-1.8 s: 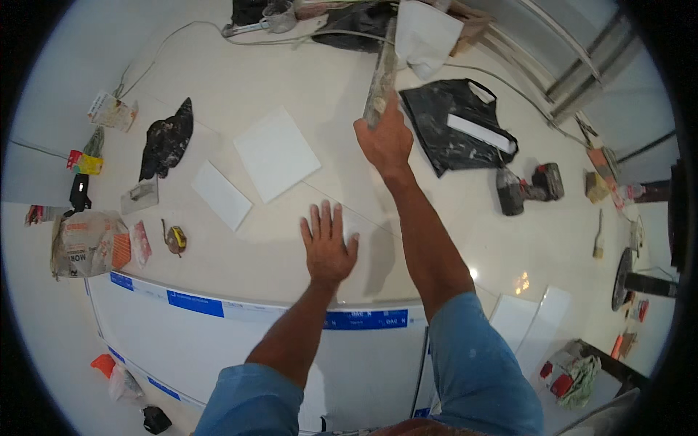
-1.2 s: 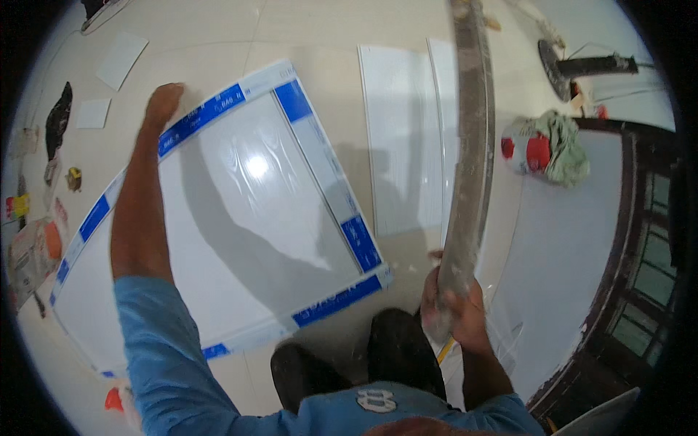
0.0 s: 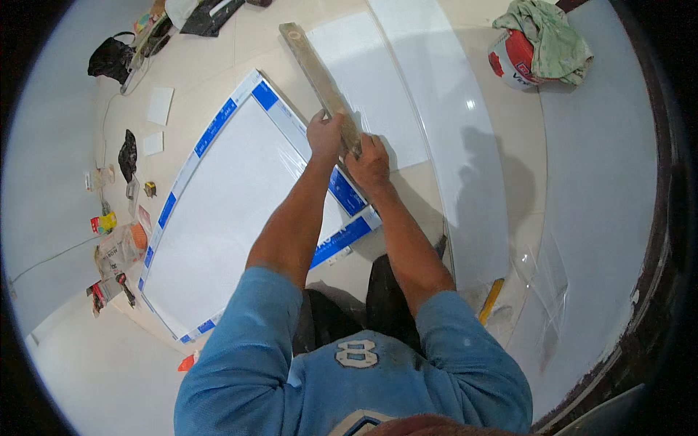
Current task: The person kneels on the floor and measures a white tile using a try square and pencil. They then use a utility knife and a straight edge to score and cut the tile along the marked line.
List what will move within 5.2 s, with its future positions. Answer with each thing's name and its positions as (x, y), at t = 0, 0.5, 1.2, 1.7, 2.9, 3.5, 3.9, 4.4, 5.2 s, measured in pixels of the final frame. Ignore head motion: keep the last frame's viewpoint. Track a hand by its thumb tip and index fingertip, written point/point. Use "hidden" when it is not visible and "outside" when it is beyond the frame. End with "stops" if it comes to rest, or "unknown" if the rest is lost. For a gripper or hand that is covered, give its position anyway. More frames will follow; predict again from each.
long metal spirit level: (325, 93) (322, 96) (338, 134) (339, 118) (337, 119) (341, 125) (340, 125) (330, 87) (328, 88)
blue and black utility knife: (441, 247) (441, 247) (441, 247) (446, 267) (407, 154) (405, 147) (389, 143) stops
left hand: (343, 116)/(335, 112) (342, 111)/(329, 117) (345, 116)/(325, 111) (294, 240)/(290, 227) (351, 121)/(318, 107) (353, 121)/(318, 106) (352, 119)/(318, 105) (347, 98)/(314, 87) (340, 93)/(317, 84)
right hand: (345, 151)/(358, 141) (356, 155)/(361, 141) (451, 280)/(456, 279) (429, 260)/(440, 262) (391, 172)/(393, 175) (387, 173)/(397, 177) (369, 183)/(391, 181) stops

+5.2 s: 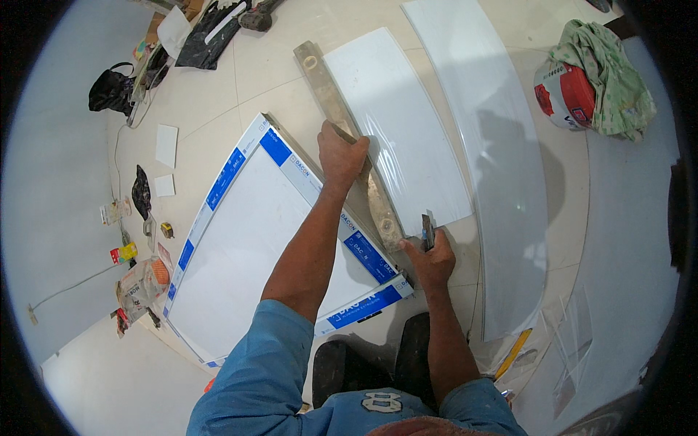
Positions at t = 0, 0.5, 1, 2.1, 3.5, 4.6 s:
long metal spirit level: (349, 137) (354, 142) (357, 158) (355, 152) (325, 201) (352, 152)
blue and black utility knife: (428, 231) (427, 231) (425, 230) (425, 232) hidden (403, 226)
left hand: (363, 139)/(336, 127) (366, 139)/(326, 104) (364, 146)/(325, 103) (367, 149)/(324, 106) (347, 223)/(345, 201) (364, 153)/(335, 145)
right hand: (403, 245)/(426, 244) (404, 242)/(427, 244) (403, 241)/(425, 239) (403, 243)/(425, 240) (450, 246)/(456, 231) (394, 238)/(408, 224)

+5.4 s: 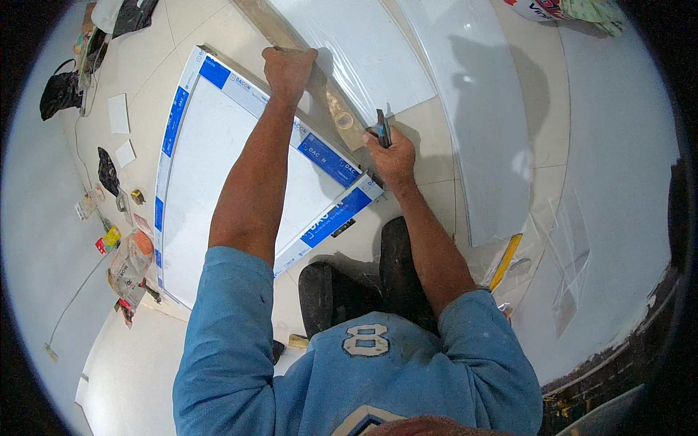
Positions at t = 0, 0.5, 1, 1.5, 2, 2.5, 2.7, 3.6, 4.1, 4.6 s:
long metal spirit level: (303, 63) (304, 63) (305, 66) (295, 49) (297, 47) (297, 48) (298, 48) (296, 45) (291, 49) (287, 54)
left hand: (314, 54)/(275, 55) (315, 53)/(275, 55) (318, 54)/(280, 57) (317, 55)/(281, 56) (317, 59)/(274, 30) (318, 60)/(275, 31) (318, 60)/(276, 31) (292, 37)/(285, 42) (281, 37)/(284, 35) (271, 38)/(276, 41)

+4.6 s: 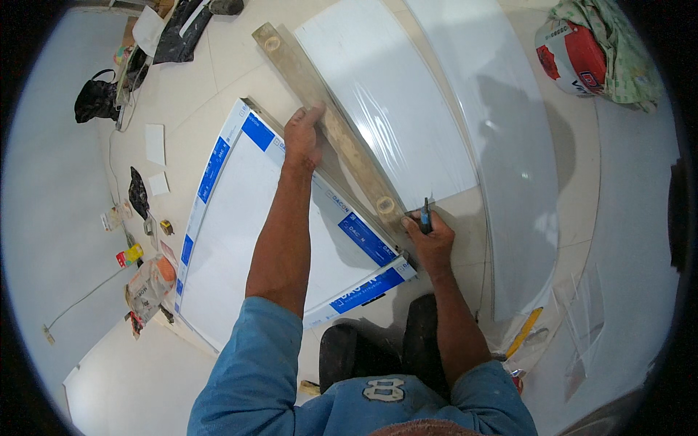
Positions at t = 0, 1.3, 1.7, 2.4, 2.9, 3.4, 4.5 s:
blue and black utility knife: (425, 216) (427, 214) (411, 209) stops
left hand: (317, 102)/(322, 105) (321, 94)/(329, 96) (316, 93)/(317, 100) (313, 90)/(317, 98) (321, 87)/(321, 95) (321, 86)/(319, 94) (334, 84)/(321, 93)

